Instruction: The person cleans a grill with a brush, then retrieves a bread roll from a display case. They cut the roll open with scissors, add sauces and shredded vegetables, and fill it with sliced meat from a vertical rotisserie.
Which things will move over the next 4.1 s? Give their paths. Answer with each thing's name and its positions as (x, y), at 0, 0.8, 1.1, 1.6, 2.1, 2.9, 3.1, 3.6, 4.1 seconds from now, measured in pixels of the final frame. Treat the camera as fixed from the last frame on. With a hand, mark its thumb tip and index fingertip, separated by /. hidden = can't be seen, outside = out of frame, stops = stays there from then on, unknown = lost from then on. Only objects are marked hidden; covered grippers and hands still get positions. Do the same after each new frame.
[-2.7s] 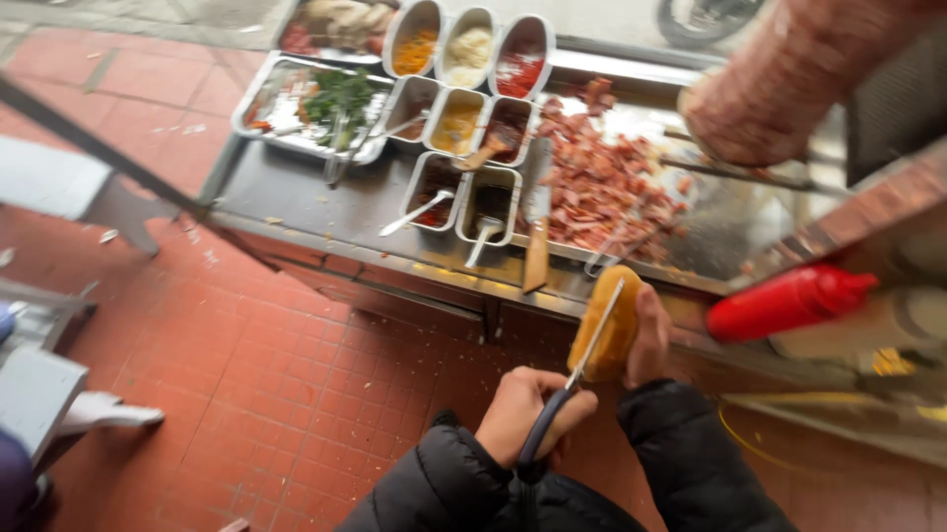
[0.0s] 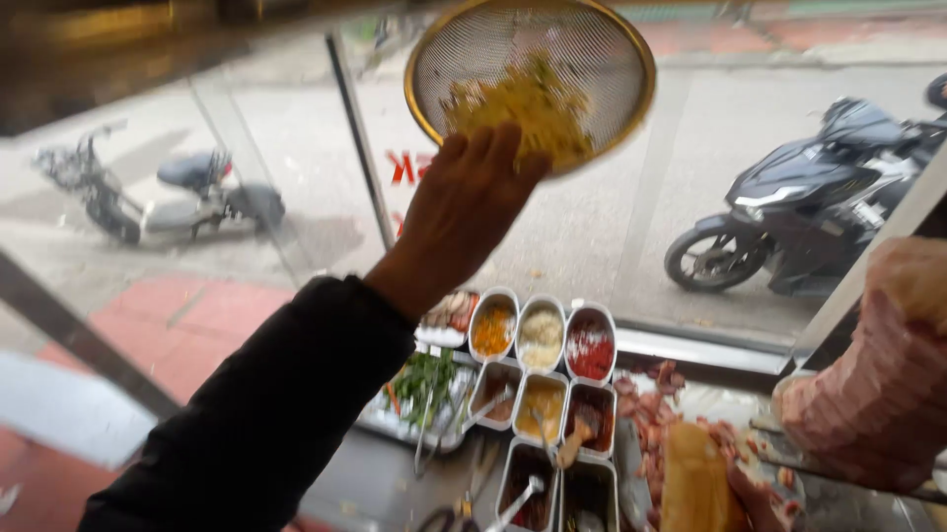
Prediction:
bread roll: (695, 480) outside outside outside outside outside outside outside (625, 525)
round metal strainer of shredded vegetables: (530, 86) (338, 474) (331, 471) stops
left hand: (506, 164)/(524, 161) outside outside/(370, 514) outside/(589, 494) outside/(603, 515) outside/(530, 509) outside/(519, 518) outside/(562, 488) (574, 469)/(577, 452)
right hand: (729, 461)/(661, 447) (541, 503)/(508, 515) (545, 520)/(563, 487) outside/(634, 515) outside/(642, 514) outside/(602, 518) outside/(585, 517) outside/(603, 503) (633, 503)/(629, 463)

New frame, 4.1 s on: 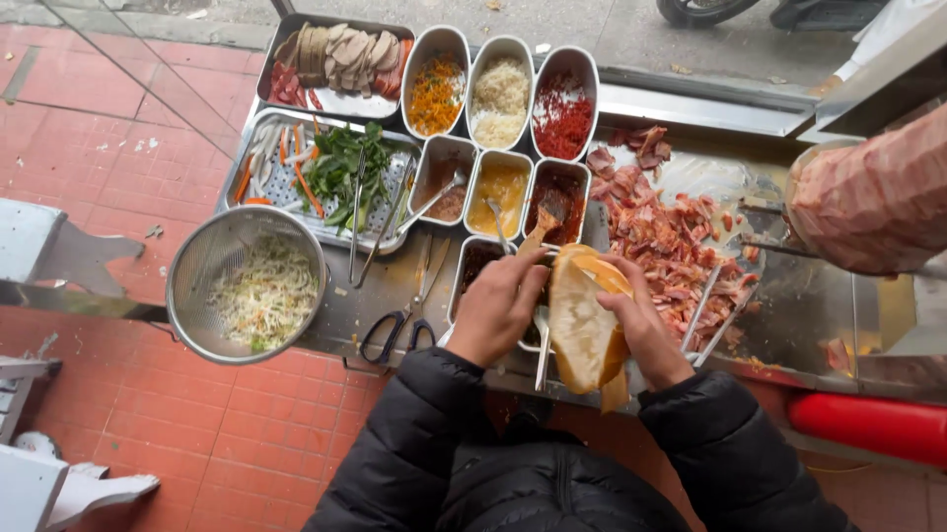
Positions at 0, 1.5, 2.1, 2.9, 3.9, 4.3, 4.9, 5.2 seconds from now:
bread roll: (587, 319) (590, 255) (587, 250) (585, 251) (733, 354) (795, 428) (577, 293) (422, 285)
metal butter spoon: (500, 229) (489, 207) (471, 217) (555, 314) (467, 228) stops
metal serving tongs: (716, 312) (716, 312) (716, 312) (716, 312) (716, 312) (694, 301) (298, 317) (254, 304)
left hand: (536, 268)/(540, 247) (489, 226)/(492, 221) (453, 204)/(472, 211) (533, 362)/(529, 346) (584, 319)/(582, 288) (698, 335)/(719, 293) (308, 369)/(276, 341) (237, 346)/(220, 347)
right hand: (600, 301)/(599, 255) (610, 237)/(619, 210) (606, 226)/(613, 205) (604, 218)/(609, 205) (777, 356)/(782, 321) (849, 441)/(849, 399) (609, 284)/(604, 238) (436, 267)/(434, 220)

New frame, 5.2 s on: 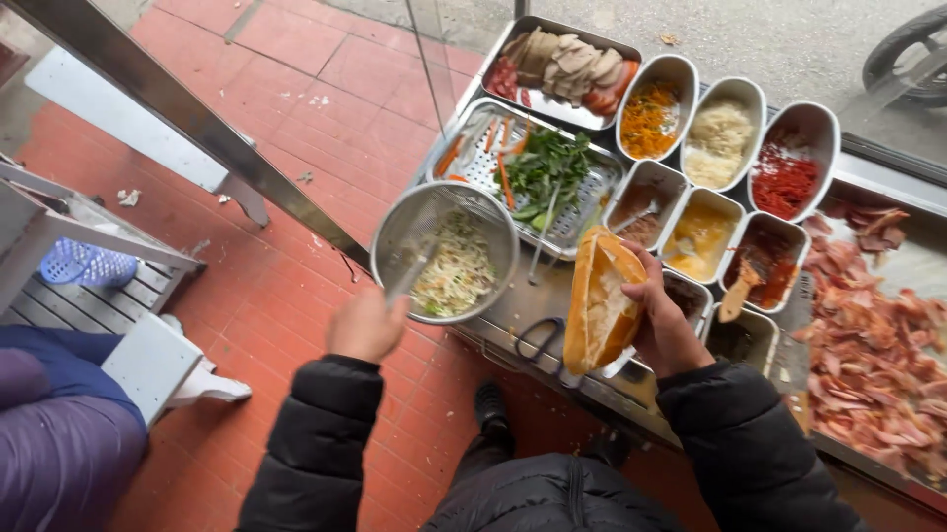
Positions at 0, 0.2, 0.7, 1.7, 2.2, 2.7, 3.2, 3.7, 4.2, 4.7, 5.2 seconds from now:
bread roll: (602, 301) (567, 289) (559, 294) (464, 217) (481, 220) (552, 224) (522, 238) (481, 234) (498, 226) (540, 256) (662, 293)
metal serving tongs: (413, 269) (434, 272) (429, 258) (408, 251) (429, 253) (398, 260) (396, 234) (407, 260) (429, 269) (484, 270) (420, 260)
left hand: (406, 304)/(385, 300) (435, 300)/(416, 287) (416, 290)/(406, 263) (376, 292)/(383, 270) (419, 303)/(405, 260) (399, 297)/(386, 273) (384, 281)/(384, 252) (390, 300)/(396, 266) (412, 316)/(409, 268) (456, 317)/(464, 276) (418, 296)/(398, 264)
right hand: (630, 290)/(630, 242) (592, 280)/(598, 239) (578, 280)/(586, 243) (479, 202)/(495, 173) (499, 214)/(509, 182) (573, 219)/(591, 183) (542, 230)/(561, 197) (503, 226)/(516, 193) (519, 228)/(530, 188) (559, 253)/(581, 213) (698, 289)/(716, 248)

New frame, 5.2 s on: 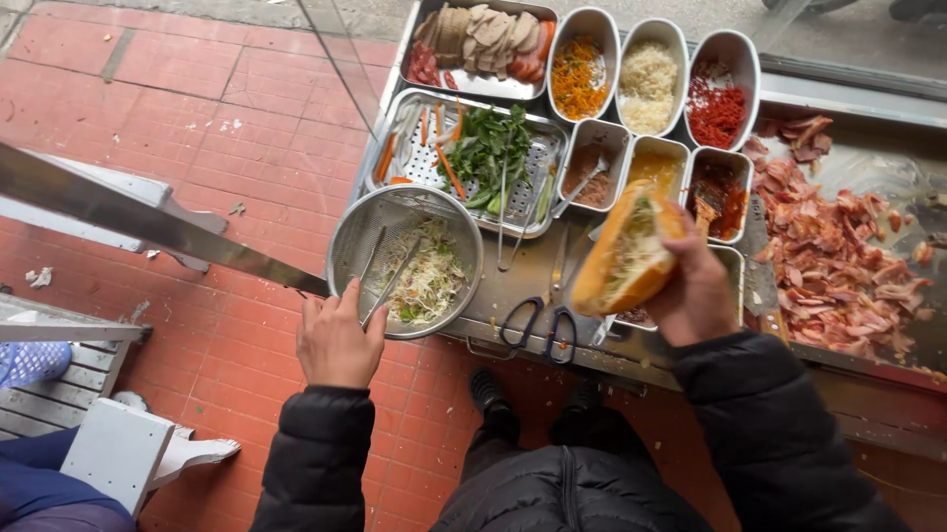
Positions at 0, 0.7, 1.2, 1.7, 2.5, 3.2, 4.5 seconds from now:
bread roll: (629, 251) (849, 317) (817, 314) (797, 315) (797, 315) outside outside
metal serving tongs: (379, 276) (393, 299) stops
small metal sauce ladle: (696, 329) (735, 337) (709, 326) (723, 325) (839, 352) (687, 339) (687, 339)
left hand: (386, 313)/(356, 285) (706, 370)/(722, 358) (675, 342)/(671, 325) (661, 347)/(664, 333) (787, 396)/(806, 370) (840, 443)/(846, 414) outside
right hand: (664, 240)/(670, 194) (907, 311)/(893, 259) (863, 312)/(857, 263) (839, 315)/(842, 272) (846, 324)/(865, 290) outside outside

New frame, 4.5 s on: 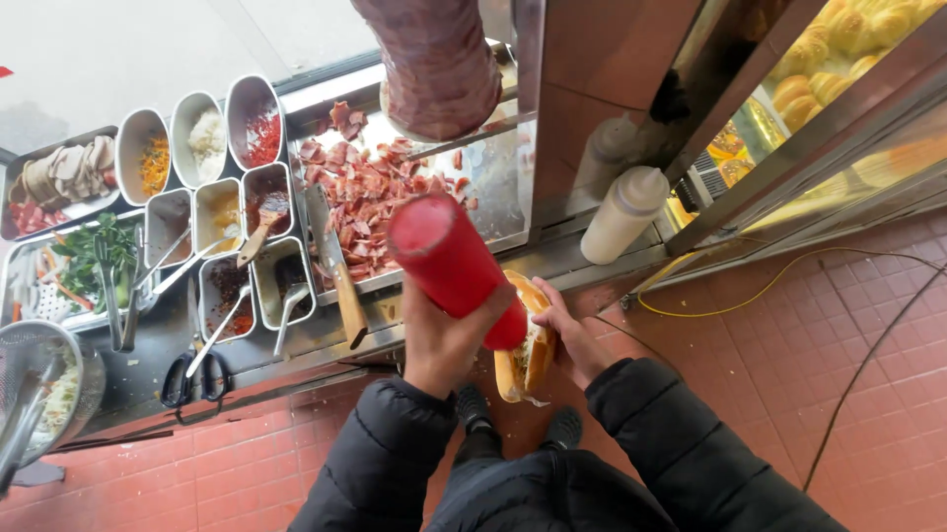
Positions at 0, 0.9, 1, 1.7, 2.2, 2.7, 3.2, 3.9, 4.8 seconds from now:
bread roll: (522, 340) (513, 350) (522, 349) (686, 383) (716, 405) (601, 373) (471, 349) (466, 352) (701, 406)
red squeeze bottle: (456, 270) (441, 222) (425, 223) (549, 236) stops
white squeeze bottle: (624, 216) (624, 216) (624, 216) (624, 216) (640, 208) (479, 250) (292, 293) (349, 267) (622, 339)
left hand: (514, 295)/(461, 249) (490, 237)/(442, 205) (476, 231)/(427, 203) (515, 232)/(553, 231) (594, 212)/(621, 205) (542, 287)/(476, 229) (396, 293)/(344, 260) (424, 278)/(378, 251) (590, 301)/(628, 307)
right hand: (534, 320)/(536, 274) (526, 324)/(526, 279) (539, 329)/(539, 285) (717, 374)/(714, 332) (755, 402)/(746, 359) (621, 355)/(619, 309) (477, 322)/(474, 279) (474, 318)/(473, 276) (732, 402)/(728, 353)

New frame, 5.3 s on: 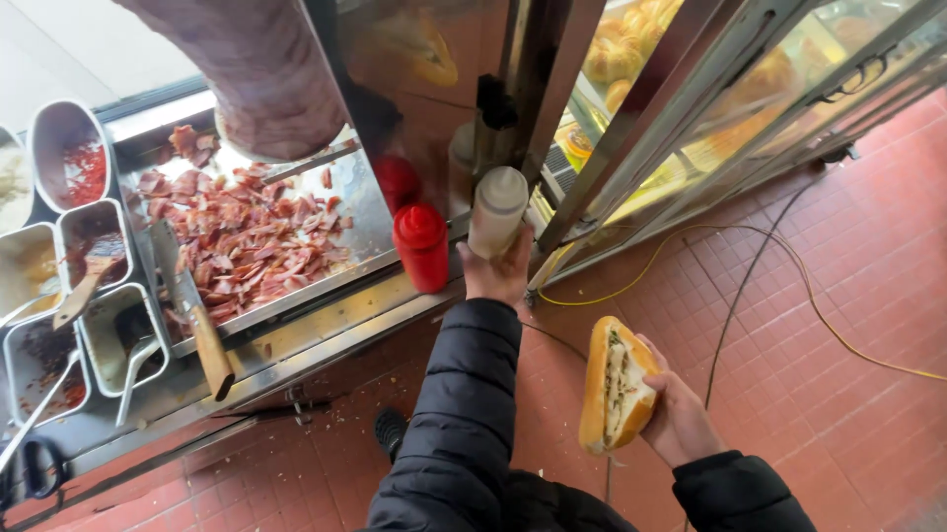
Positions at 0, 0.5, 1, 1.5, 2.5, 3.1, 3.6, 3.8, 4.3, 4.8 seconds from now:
bread roll: (617, 386) (383, 367) (152, 379) (227, 307) (310, 230) (300, 246) (334, 245) (325, 235) (301, 237) (333, 230)
metal serving tongs: outside outside outside outside (139, 238) (158, 242) (185, 266) (169, 270) (160, 258) (143, 262)
white squeeze bottle: (497, 213) (508, 196) stops
left hand: (455, 237)/(505, 222) (148, 408)/(162, 382) outside outside (193, 296)/(201, 265) (214, 308)/(209, 266) (211, 320)/(217, 282) (206, 317)/(212, 286) (209, 328)/(207, 281) (196, 318)/(197, 269)
right hand: (645, 381)/(636, 337) (393, 349)/(374, 306) (152, 351)/(145, 349) (231, 290)/(231, 261) (307, 209)/(337, 182) (312, 230)/(321, 200) (345, 226)/(352, 208) (330, 220)/(344, 200) (312, 226)/(313, 209) (340, 214)/(345, 203)

